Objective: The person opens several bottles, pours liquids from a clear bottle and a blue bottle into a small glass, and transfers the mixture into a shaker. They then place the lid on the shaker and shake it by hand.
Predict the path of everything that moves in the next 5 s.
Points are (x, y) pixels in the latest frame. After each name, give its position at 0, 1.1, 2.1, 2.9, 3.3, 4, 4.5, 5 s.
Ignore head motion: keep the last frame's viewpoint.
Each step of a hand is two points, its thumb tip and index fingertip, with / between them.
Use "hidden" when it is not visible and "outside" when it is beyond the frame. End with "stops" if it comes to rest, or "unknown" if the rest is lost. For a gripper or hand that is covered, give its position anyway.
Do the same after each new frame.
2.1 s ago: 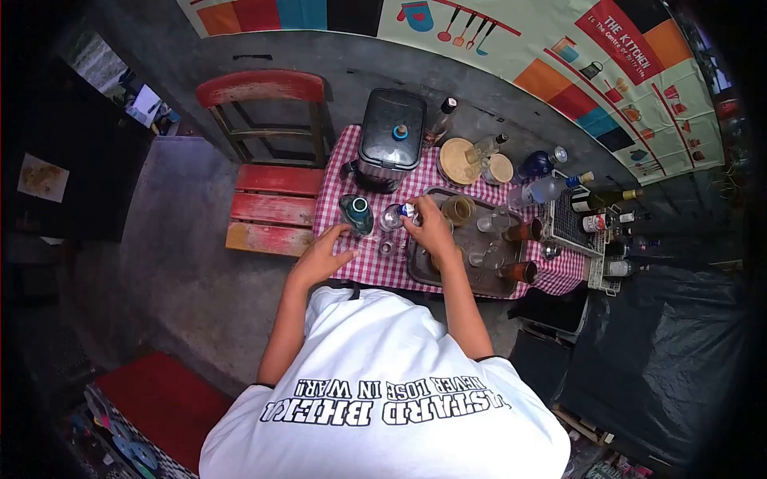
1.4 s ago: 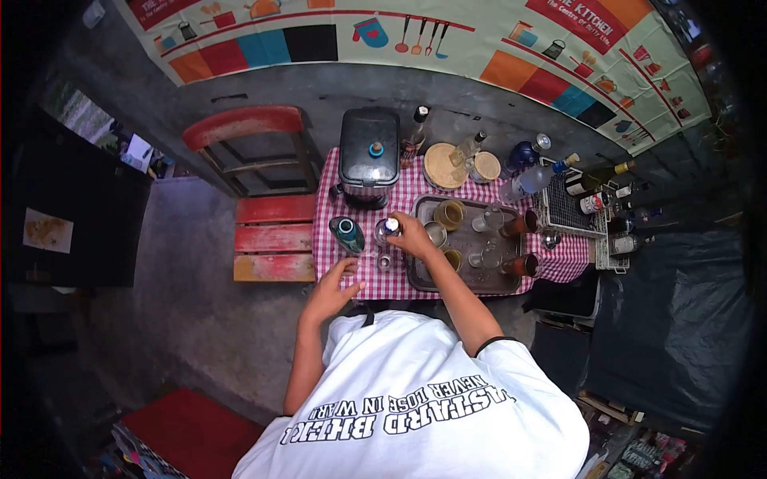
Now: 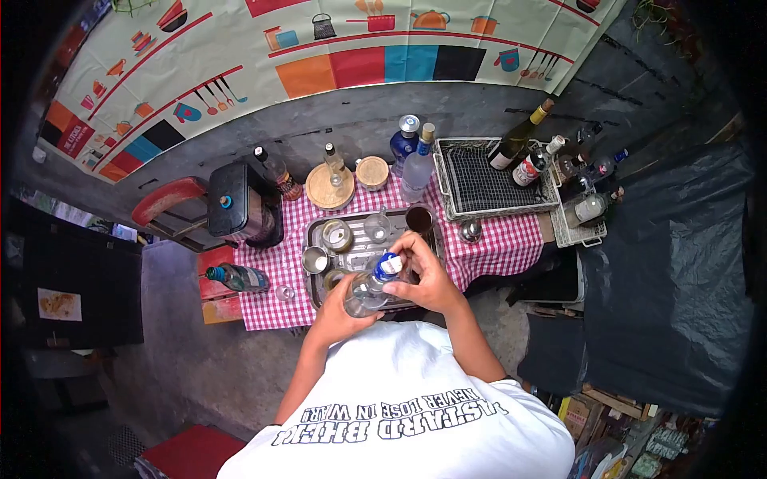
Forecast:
clear bottle with blue neck and white top: (370, 289) (403, 302) (324, 300) (248, 299) (233, 289) (228, 233) (301, 178) (306, 179)
left hand: (380, 316)/(365, 275) (403, 327)/(384, 287) (330, 326)/(315, 290) (261, 332)/(259, 288) (253, 310)/(237, 270) (236, 289)/(213, 253) (266, 319)/(262, 305) (256, 317)/(253, 303)
right hand: (386, 284)/(385, 245) (424, 313)/(426, 272) (321, 296)/(315, 259) (223, 283)/(226, 276) (204, 278)/(210, 263) (227, 231)/(237, 215) (298, 171)/(303, 159) (307, 170)/(312, 156)

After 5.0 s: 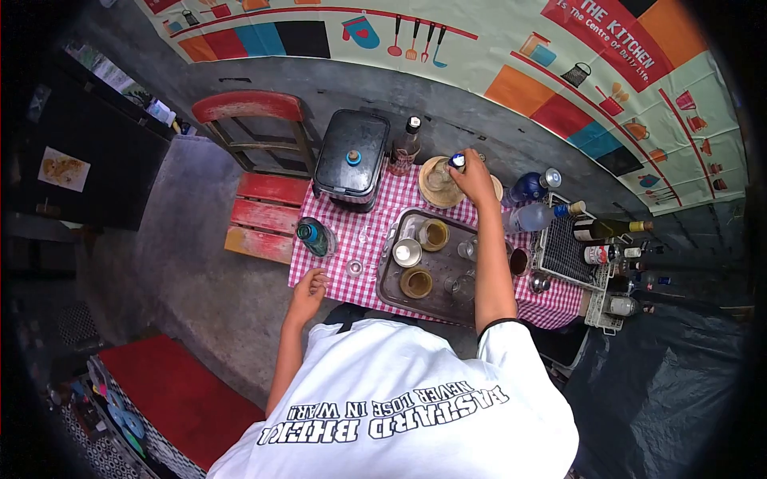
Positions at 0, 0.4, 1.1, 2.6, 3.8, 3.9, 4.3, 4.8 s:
teal bottle cap: (354, 157) (354, 157) (344, 185) hidden (309, 231) stops
left hand: (322, 287)/(324, 270) (306, 273)/(306, 257) (295, 251)/(289, 227) (310, 241)/(308, 220) stops
right hand: (451, 168)/(461, 156) (469, 168)/(479, 155) (341, 197)/(351, 179) (306, 236)/(312, 221) (299, 230)/(309, 211) (305, 226)/(323, 199) (304, 227)/(301, 220) (309, 226)/(313, 211)

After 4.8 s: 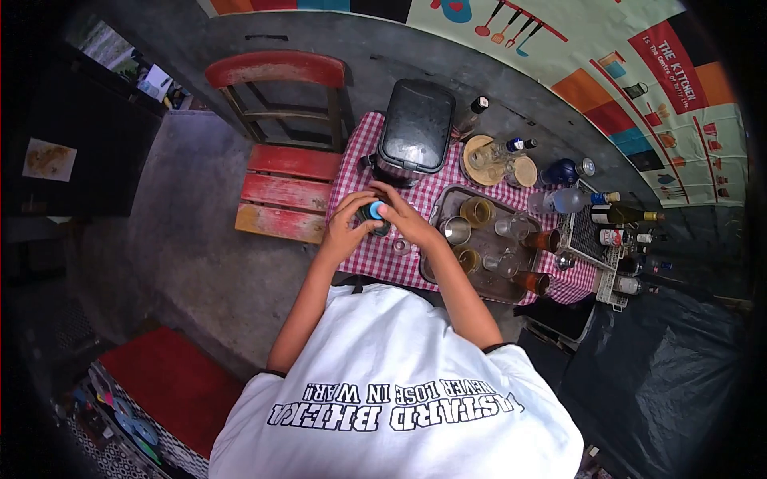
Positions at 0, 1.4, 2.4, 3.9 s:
teal glass bottle: (372, 219) (482, 244) (495, 167) (457, 161)
teal bottle cap: (378, 210) (548, 180) (530, 144) (486, 146)
left hand: (379, 225)/(375, 199) (491, 262)/(492, 203) (424, 169)/(423, 140) (462, 232)/(460, 218)
right hand: (378, 204)/(372, 186) (556, 227)/(540, 171) (514, 158)/(525, 144) (595, 236)/(606, 225)

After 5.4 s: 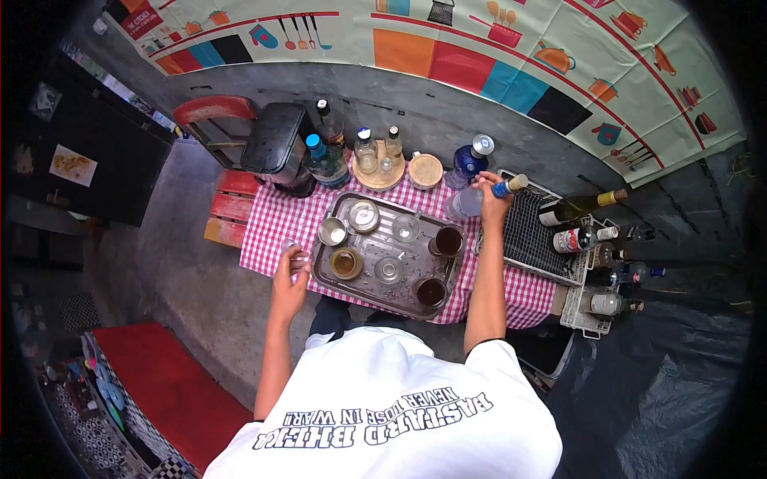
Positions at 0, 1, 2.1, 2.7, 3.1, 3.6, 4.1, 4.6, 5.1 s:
tall frosted vodka bottle: (472, 200) (340, 233) (232, 204) (235, 208) (245, 210) stops
beige cork stopper: (518, 182) (479, 296) (228, 194) (234, 198) (233, 193) (233, 186) (233, 177) (262, 141) (259, 136)
left hand: (306, 268)/(300, 249) (266, 241)/(261, 219) (221, 206)/(224, 186) (243, 214)/(244, 201) (255, 211)/(255, 205) (258, 210)/(259, 199) (259, 206)/(252, 206) stops
right hand: (481, 179)/(481, 174) (379, 241)/(374, 210) (236, 206)/(239, 198) (233, 230)/(248, 202) (218, 211)/(217, 193) (216, 208)/(218, 203) (231, 177)/(235, 172) (267, 146)/(268, 136) (258, 143)/(263, 133)

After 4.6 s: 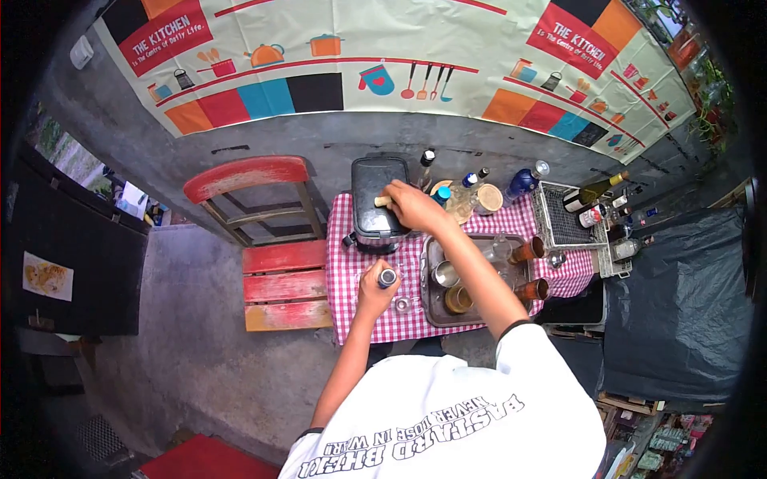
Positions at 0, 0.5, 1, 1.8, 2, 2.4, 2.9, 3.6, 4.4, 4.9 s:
tall frosted vodka bottle: (383, 283) (385, 285) (383, 287) (378, 284) (377, 282) (382, 276) (380, 281) (404, 288) (450, 336) (445, 333)
small clear shot glass: (401, 304) (401, 304) (401, 304) (401, 306) (402, 302) (400, 303) (413, 303) (479, 308) (530, 317) (530, 324)
left hand: (397, 272)/(390, 276) (397, 272)/(389, 276) (399, 272)/(390, 278) (394, 272)/(387, 280) (394, 269)/(386, 278) (394, 263)/(388, 271) (392, 272)/(385, 277) (426, 286)/(428, 282) (499, 335)/(492, 329) (495, 336)/(487, 329)
right hand: (390, 206)/(386, 195) (384, 204)/(383, 192) (406, 221)/(408, 196) (401, 313)/(403, 290) (399, 313)/(402, 292) (395, 315)/(399, 295) (404, 313)/(413, 294) (463, 318)/(469, 304) (521, 336)/(525, 304) (520, 342)/(528, 312)

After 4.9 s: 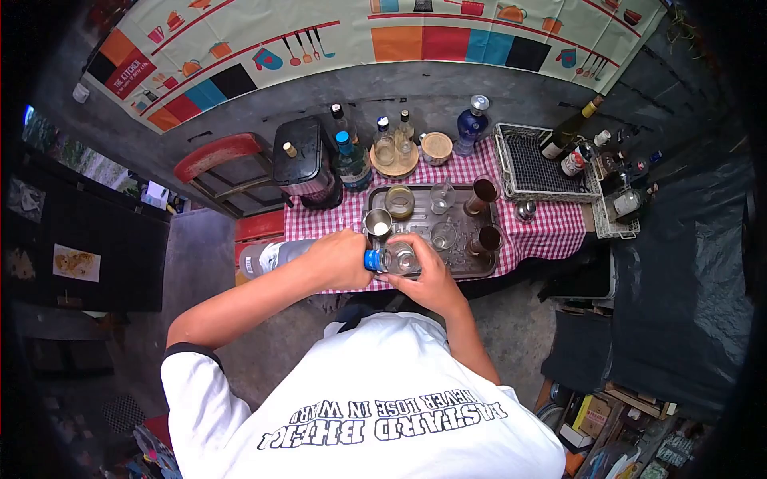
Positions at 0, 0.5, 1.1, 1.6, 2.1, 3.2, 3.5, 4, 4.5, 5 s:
tall frosted vodka bottle: (296, 257) (288, 274) (290, 272) (289, 275) (287, 275) (286, 281) (287, 282) (287, 280) (288, 273) (279, 257)
small clear shot glass: (400, 259) (395, 266) (397, 266) (394, 270) (392, 272) (392, 276) (391, 276) (393, 275) (392, 269) (380, 261)
left hand: (363, 271)/(358, 264) (365, 282)/(351, 275) (374, 288)/(353, 271) (369, 288)/(352, 273) (363, 289)/(348, 276) (363, 292)/(349, 279) (361, 291)/(348, 279) (363, 289)/(350, 276) (366, 285)/(350, 270) (348, 272)/(340, 261)
right hand: (384, 278)/(393, 243) (381, 285)/(387, 253) (381, 282)/(389, 254) (377, 286)/(385, 257) (374, 289)/(382, 261) (372, 294)/(381, 266) (373, 294)/(381, 266) (374, 291)/(381, 262) (373, 286)/(382, 258) (360, 275)/(372, 249)

